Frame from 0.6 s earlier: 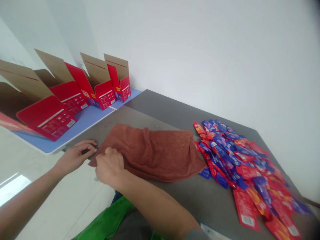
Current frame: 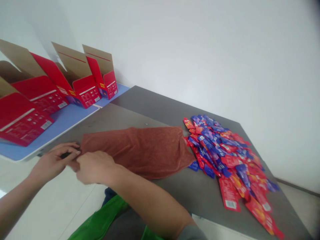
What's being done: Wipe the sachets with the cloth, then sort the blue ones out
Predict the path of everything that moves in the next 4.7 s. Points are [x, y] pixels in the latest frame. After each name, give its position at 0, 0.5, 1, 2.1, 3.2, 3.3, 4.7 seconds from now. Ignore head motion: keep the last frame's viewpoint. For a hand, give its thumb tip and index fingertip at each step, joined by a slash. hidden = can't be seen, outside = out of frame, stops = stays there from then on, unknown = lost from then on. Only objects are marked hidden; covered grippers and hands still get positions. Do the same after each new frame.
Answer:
brown cloth: [138, 150] [168, 148] [170, 146] [166, 148] [167, 130] [167, 125] [142, 141]
right hand: [76, 169]/[82, 167] [194, 154]/[196, 150] [149, 171]/[150, 173] [149, 178]/[150, 182] [196, 118]/[199, 125] [198, 105]/[203, 112] [159, 147]/[164, 153]

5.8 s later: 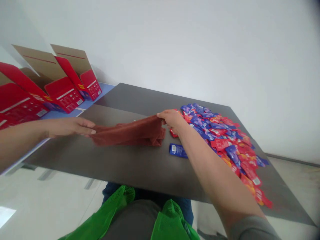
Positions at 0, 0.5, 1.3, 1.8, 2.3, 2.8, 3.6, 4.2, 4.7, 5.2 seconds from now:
brown cloth: [130, 133] [132, 87] [131, 147] [128, 153] [130, 154] [129, 153] [122, 149] [127, 145] stops
right hand: [156, 115]/[159, 118] [169, 61]/[172, 63] [163, 167]/[166, 171] [126, 126]/[128, 126] [123, 123]/[124, 124] [118, 123]/[118, 123] [107, 122]/[110, 122] [145, 123]/[148, 122] [146, 121]/[145, 120] [148, 119]/[147, 119]

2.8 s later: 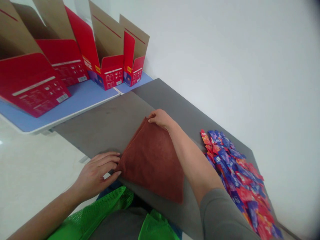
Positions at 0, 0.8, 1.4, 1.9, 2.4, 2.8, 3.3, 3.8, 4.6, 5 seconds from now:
brown cloth: [153, 160] [146, 152] [151, 150] [152, 149] [152, 148] [155, 149] [149, 153] [147, 151] [155, 148] [158, 154]
right hand: [149, 121]/[148, 120] [139, 114]/[140, 115] [173, 132]/[175, 132] [175, 130]/[173, 129] [177, 129]/[175, 128] [182, 128]/[183, 125] [145, 120]/[145, 119] [144, 115]/[144, 115] [180, 173]/[179, 177] [184, 184]/[182, 187]

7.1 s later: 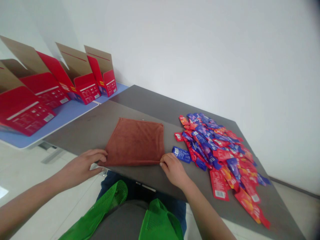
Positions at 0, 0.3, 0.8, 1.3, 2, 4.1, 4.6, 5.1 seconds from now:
brown cloth: [135, 143] [136, 141] [136, 136] [139, 132] [138, 132] [70, 114] hidden hidden
left hand: [105, 168]/[105, 164] [107, 163]/[105, 163] [109, 142]/[104, 143] [122, 118]/[120, 119] [125, 120]/[123, 121] [118, 126]/[124, 125] unknown
right hand: [162, 163]/[162, 166] [164, 160]/[164, 163] [165, 144]/[164, 146] [163, 123]/[163, 124] [157, 132]/[162, 132] [68, 127]/[70, 118] [176, 151]/[184, 139] [209, 162]/[217, 155]

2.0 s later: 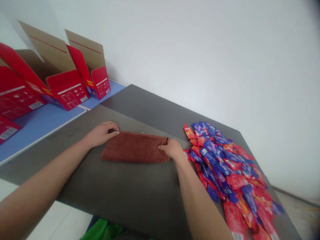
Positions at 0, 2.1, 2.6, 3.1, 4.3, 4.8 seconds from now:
brown cloth: [136, 148] [41, 126] hidden hidden [52, 121] [52, 121]
blue sachet: hidden hidden hidden [231, 190] [123, 113] [125, 111]
left hand: [120, 133]/[118, 133] [111, 140]/[119, 139] unknown
right hand: [160, 147]/[165, 147] [38, 146]/[42, 132] [189, 188]/[199, 170] [225, 194]/[234, 183] [129, 108]/[129, 103] [114, 115]/[124, 108]

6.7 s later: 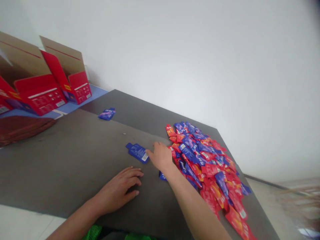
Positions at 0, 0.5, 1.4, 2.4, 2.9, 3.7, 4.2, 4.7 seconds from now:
blue sachet: [138, 153] [133, 127] [111, 113] stops
blue sachet: hidden hidden hidden hidden [185, 142] [139, 127] [116, 116] [117, 112]
right hand: [146, 151]/[152, 148] [138, 133]/[134, 127] [100, 121]/[105, 113] [119, 116]/[126, 116] [181, 151]/[184, 147] [141, 122]/[138, 124] [114, 110]/[116, 108] [104, 116]/[118, 112]

